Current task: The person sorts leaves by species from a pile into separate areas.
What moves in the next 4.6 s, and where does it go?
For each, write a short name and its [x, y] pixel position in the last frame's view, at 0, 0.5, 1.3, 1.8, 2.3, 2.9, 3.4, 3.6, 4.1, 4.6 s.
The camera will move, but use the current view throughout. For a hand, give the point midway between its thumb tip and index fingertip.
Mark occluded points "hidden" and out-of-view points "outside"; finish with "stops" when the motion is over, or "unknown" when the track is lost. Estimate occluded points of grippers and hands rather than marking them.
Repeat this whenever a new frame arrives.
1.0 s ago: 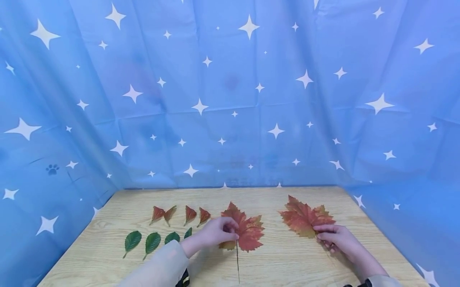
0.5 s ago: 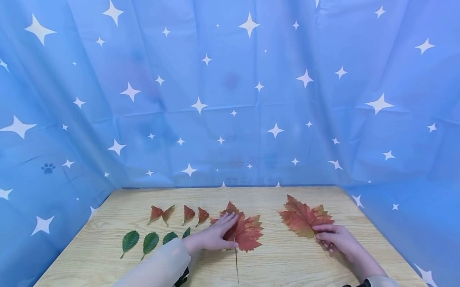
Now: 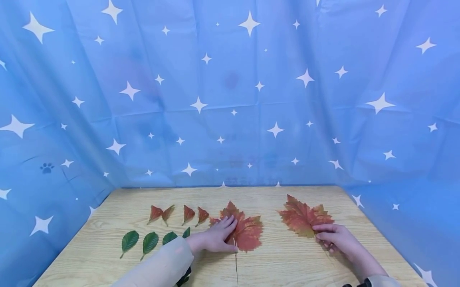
large red-orange maple leaf: [306, 217] [305, 217] [311, 205] [314, 205] [309, 206] [303, 210] [296, 217] [294, 220] [292, 223] [294, 224]
right hand: [320, 232] [319, 231] [324, 220] [328, 221] [323, 222] [316, 225] [309, 230] [308, 234] [306, 241] [306, 244]

